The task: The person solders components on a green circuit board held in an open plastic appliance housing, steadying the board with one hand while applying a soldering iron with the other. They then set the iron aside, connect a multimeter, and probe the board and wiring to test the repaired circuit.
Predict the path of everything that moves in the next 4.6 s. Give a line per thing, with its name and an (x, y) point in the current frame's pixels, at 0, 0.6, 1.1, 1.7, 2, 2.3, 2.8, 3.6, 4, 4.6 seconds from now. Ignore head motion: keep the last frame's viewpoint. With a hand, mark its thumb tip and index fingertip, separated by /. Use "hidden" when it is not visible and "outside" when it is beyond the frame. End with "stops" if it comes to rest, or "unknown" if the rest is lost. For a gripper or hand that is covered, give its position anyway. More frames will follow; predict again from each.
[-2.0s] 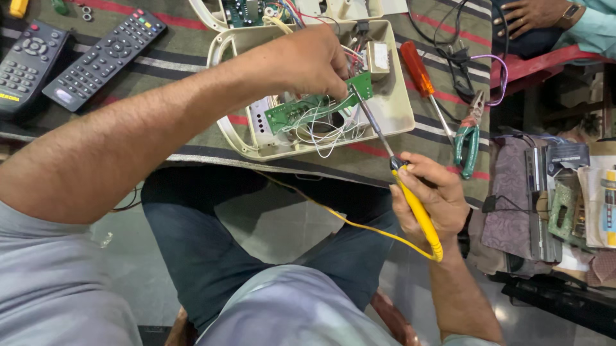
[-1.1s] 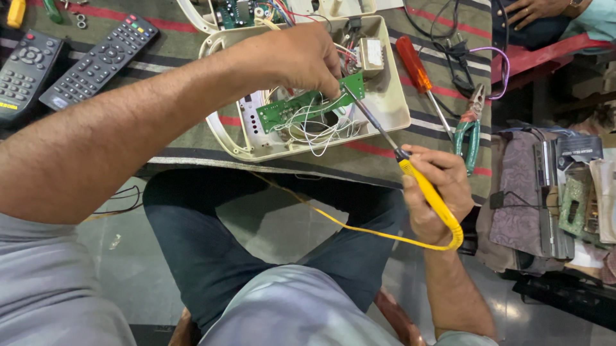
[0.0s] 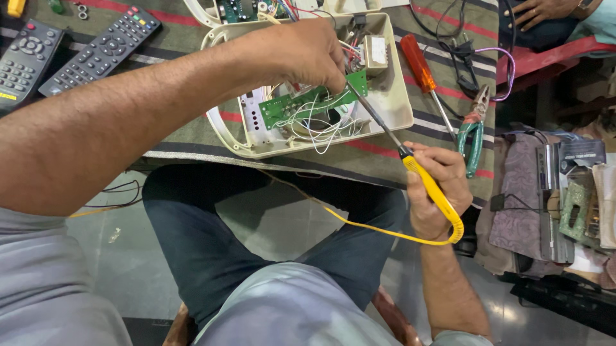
yellow soldering iron: (409, 161) (398, 170) (396, 171) stops
right hand: (409, 168)/(415, 157) (395, 177)/(402, 167) (393, 178)/(400, 168) (391, 181)/(399, 170) (393, 180)/(401, 170) (388, 182)/(397, 171) stops

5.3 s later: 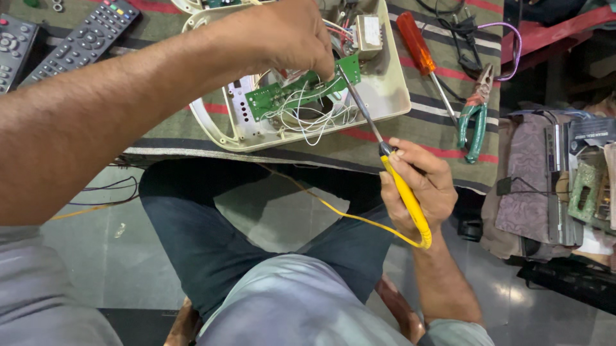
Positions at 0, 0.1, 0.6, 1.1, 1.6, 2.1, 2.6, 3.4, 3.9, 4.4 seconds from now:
yellow soldering iron: (387, 161) (396, 160) (434, 159) (442, 171) (354, 172) (370, 155) (390, 169) (386, 161) (371, 164) (374, 163)
green circuit board: (303, 87) (303, 88) (302, 91) (289, 91) stops
small red and white solder wire box: (290, 75) (286, 77) (285, 105) (283, 138) (282, 178) (271, 169) (254, 73) (261, 72) stops
left hand: (326, 77)/(326, 71) (327, 75)/(324, 73) (318, 83)/(319, 72) (259, 63)/(265, 65) (319, 163)/(311, 174) (301, 164)/(305, 153) (281, 64)/(278, 60) (283, 61)/(282, 58) stops
right hand: (384, 170)/(392, 160) (394, 168)/(403, 158) (439, 183)/(447, 153) (440, 227)/(455, 177) (321, 195)/(331, 186) (347, 173)/(352, 163) (394, 180)/(402, 162) (390, 170)/(399, 150) (372, 174)/(378, 158) (375, 173)/(381, 155)

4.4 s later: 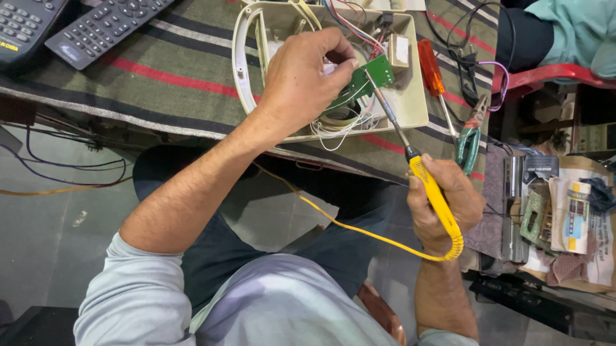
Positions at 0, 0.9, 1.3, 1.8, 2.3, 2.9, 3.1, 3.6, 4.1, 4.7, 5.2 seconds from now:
small red and white solder wire box: (329, 68) (334, 70) (286, 63) (228, 55) (174, 47) stops
left hand: (352, 61)/(350, 58) (358, 65)/(353, 60) (322, 32)/(320, 29) (200, 26)/(190, 21) (325, 64)/(321, 35) (359, 90)/(368, 76) (357, 91)/(369, 80) (358, 89)/(369, 78) (360, 89)/(369, 77) stops

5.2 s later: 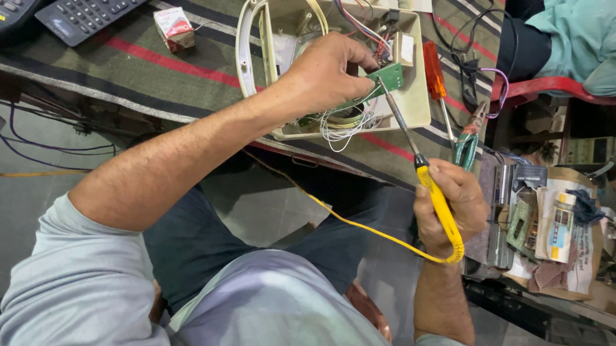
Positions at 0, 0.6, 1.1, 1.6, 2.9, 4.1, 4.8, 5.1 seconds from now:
yellow soldering iron: (424, 171) (424, 172) (425, 172) (432, 171) (437, 170) (427, 170) (428, 177) (426, 175)
right hand: (422, 183)/(431, 169) (420, 183)/(430, 171) (423, 184)/(433, 170) (431, 183)/(440, 169) (440, 178)/(448, 164) (428, 182)/(435, 168) stops

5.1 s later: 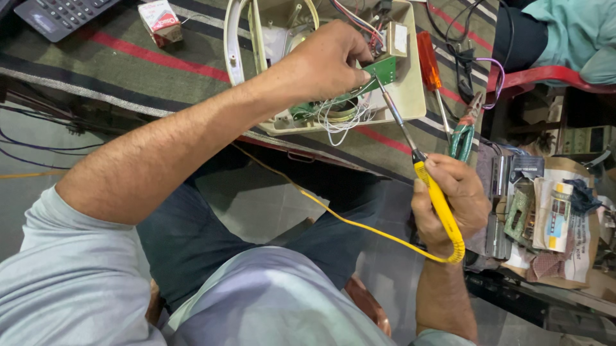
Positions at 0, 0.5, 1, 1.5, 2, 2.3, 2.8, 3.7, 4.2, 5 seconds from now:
yellow soldering iron: (421, 167) (420, 167) (409, 170) (396, 172) (406, 171) (403, 172) (406, 173) (411, 171) (412, 170) (399, 170)
right hand: (422, 178)/(428, 163) (418, 177)/(426, 165) (405, 179)/(410, 166) (384, 185)/(395, 167) (392, 181)/(409, 166) (388, 182)/(405, 169) (390, 184)/(405, 171) (396, 180)/(411, 168) (396, 178)/(414, 167) (385, 183)/(397, 170)

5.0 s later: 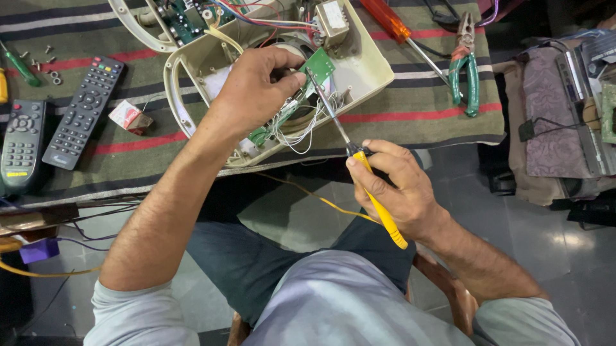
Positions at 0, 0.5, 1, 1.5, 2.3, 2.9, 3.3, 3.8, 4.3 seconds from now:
yellow soldering iron: (359, 158) (359, 159) (358, 159) (358, 160) (359, 160) (387, 152) (405, 119) (410, 101) (411, 100)
right hand: (356, 173)/(349, 161) (361, 180)/(350, 163) (359, 180)/(350, 165) (360, 182)/(351, 164) (360, 183)/(351, 165) (392, 165)/(394, 147) (419, 126)/(410, 111) (428, 102)/(414, 92) (425, 100)/(415, 91)

